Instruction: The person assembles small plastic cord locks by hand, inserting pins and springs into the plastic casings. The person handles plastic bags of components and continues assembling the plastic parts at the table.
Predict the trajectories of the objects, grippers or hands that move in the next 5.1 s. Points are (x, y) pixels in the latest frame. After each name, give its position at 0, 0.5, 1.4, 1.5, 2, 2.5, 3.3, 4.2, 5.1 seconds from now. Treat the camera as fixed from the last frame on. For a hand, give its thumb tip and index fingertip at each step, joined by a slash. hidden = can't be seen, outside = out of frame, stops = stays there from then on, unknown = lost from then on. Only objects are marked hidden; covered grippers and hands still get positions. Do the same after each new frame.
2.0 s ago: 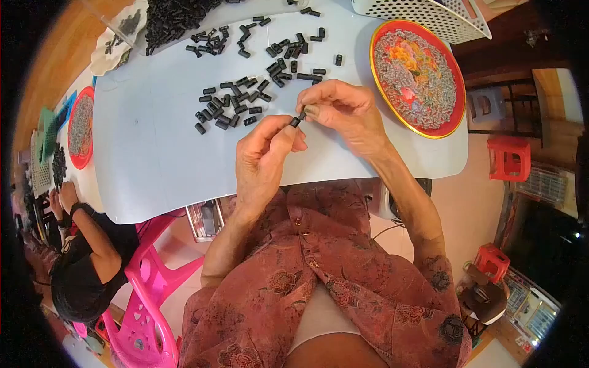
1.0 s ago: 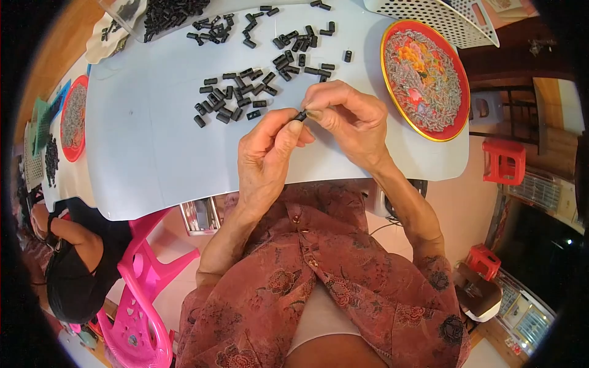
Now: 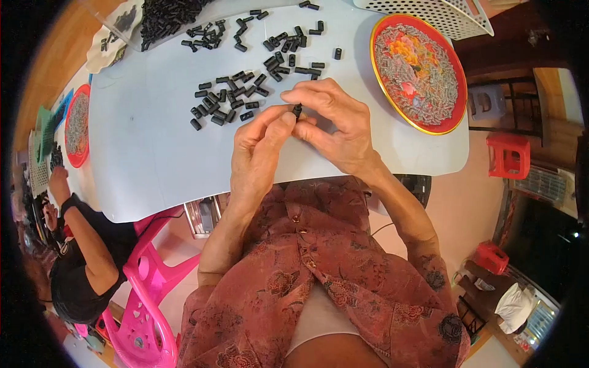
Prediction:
left hand: (284, 117)/(294, 111) (289, 119)/(300, 112) (287, 113)/(299, 111) (289, 114)/(300, 115) (288, 112)/(303, 119) (285, 108)/(309, 114) (287, 108)/(308, 110) (291, 107)/(311, 113) (284, 107)/(303, 104)
right hand: (299, 123)/(289, 94) (305, 112)/(291, 98) (298, 123)/(289, 93) (298, 123)/(290, 93) (298, 119)/(299, 95) (299, 117)/(302, 85) (301, 120)/(303, 93) (304, 118)/(305, 95) (302, 117)/(298, 90)

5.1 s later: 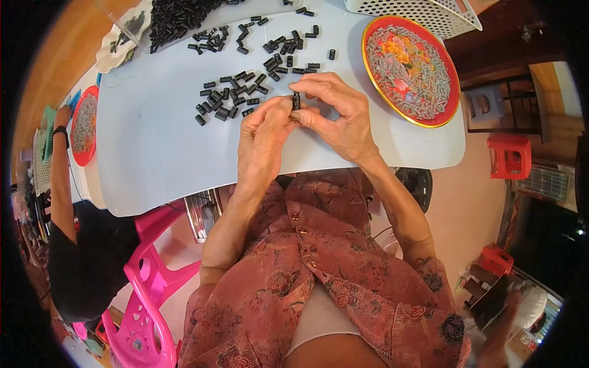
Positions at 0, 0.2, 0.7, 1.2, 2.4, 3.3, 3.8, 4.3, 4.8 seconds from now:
left hand: (282, 104)/(301, 102) (287, 104)/(302, 108) (232, 123)/(262, 113) (145, 123)/(186, 103) (177, 165)/(227, 137) (260, 71)/(261, 66) (283, 86)/(295, 78) (289, 92)/(294, 97) (294, 95)/(307, 92)
right hand: (300, 115)/(295, 88) (302, 118)/(302, 97) outside (283, 13)/(273, 4) (274, 21)/(272, 14) (276, 73)/(270, 60) (318, 81)/(325, 79) (309, 100)/(302, 87) (316, 90)/(310, 81)

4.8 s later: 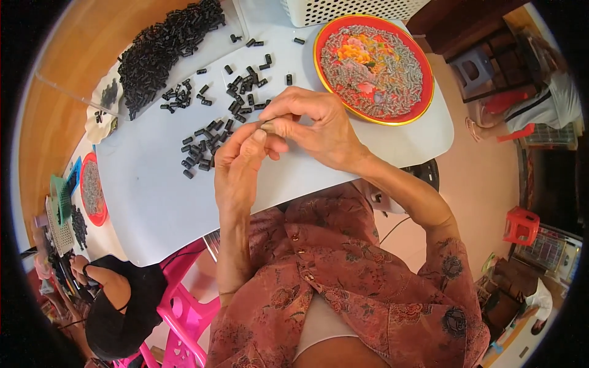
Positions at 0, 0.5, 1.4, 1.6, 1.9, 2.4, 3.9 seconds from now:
black cord lock casing: (264, 130) (260, 127) (270, 138) (272, 140) (281, 139) (280, 142) (283, 146)
left hand: (258, 134)/(270, 126) (255, 138)/(263, 125) (265, 144)/(277, 144) (270, 145)/(281, 144) (276, 146)/(285, 140) (276, 149)/(285, 144) (279, 152)/(286, 147)
right hand: (273, 126)/(265, 118) (267, 87)/(270, 87) (270, 70)/(272, 69) (332, 38)/(332, 37) (358, 43)/(358, 41) (376, 28)/(374, 25) (374, 43)/(371, 37)

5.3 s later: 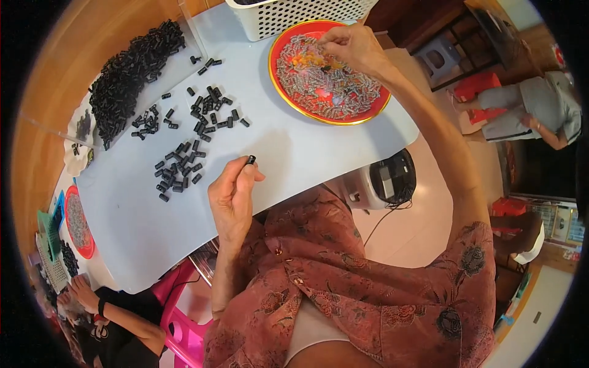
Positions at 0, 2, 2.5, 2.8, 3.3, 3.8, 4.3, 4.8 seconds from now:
black cord lock casing: (250, 160) (238, 152) (237, 166) (237, 167) (239, 166) (246, 157) (250, 155) (255, 153)
small metal spring: (319, 43) (237, 147) hidden hidden hidden hidden hidden hidden
left hand: (248, 167)/(256, 161) (238, 160)/(244, 155) (237, 173)/(244, 168) (239, 175)/(245, 169) (241, 173)/(246, 168) (248, 165)/(254, 164) stops
right hand: (325, 46)/(324, 44) (238, 144)/(232, 144) (242, 138)/(236, 136) (233, 96)/(226, 95) (216, 90)/(211, 87) (212, 94)/(206, 90) (213, 84)/(203, 78) (228, 87)/(223, 88)

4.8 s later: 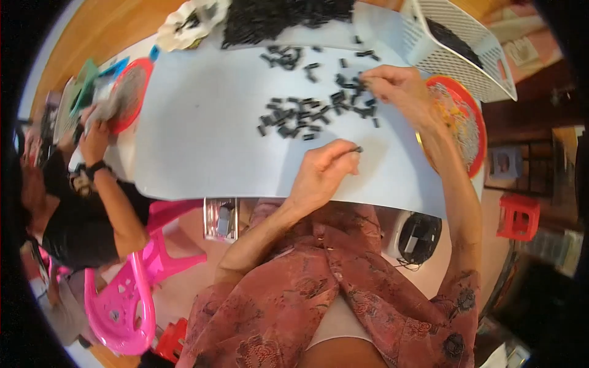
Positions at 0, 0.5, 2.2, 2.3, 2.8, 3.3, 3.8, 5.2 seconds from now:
black cord lock casing: (356, 150) (339, 149) (339, 151) (340, 151) (340, 151) (339, 149) (339, 147) (341, 151)
black cord lock pin: (375, 122) (375, 122) (375, 122) (375, 122) (362, 119) (352, 143) (350, 140) (348, 149)
right hand: (364, 83)/(356, 80) (353, 117)/(345, 110) (368, 97)/(365, 94) (366, 107)/(363, 104) (366, 125)/(363, 119) (359, 144)/(349, 135) (357, 139)/(349, 122) (356, 149)/(355, 145)

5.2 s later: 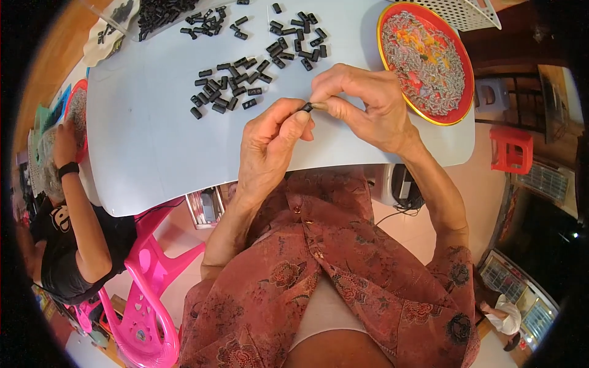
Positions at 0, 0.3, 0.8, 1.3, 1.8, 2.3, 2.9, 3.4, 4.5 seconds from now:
black cord lock casing: (306, 108) (307, 108) (313, 109) (312, 101) (308, 101) (307, 102) (303, 105) outside hidden
black cord lock pin: (311, 105) (314, 100) (316, 104) (316, 92) (310, 96) (308, 98) (304, 102) hidden hidden
left hand: (304, 115)/(311, 115) (305, 117)/(312, 115) (313, 118)/(317, 114) (307, 110)/(313, 103) (301, 103)/(307, 108) (295, 104)/(306, 111) (292, 103)/(302, 113) (299, 105)/(315, 116) (295, 115)/(303, 118)
right hand: (324, 103)/(322, 98) (320, 105)/(314, 95) (322, 103)/(315, 97) (316, 120)/(308, 85) (305, 118)/(309, 86) (303, 116)/(309, 90) (306, 117)/(310, 95) outside (254, 25)/(242, 19)

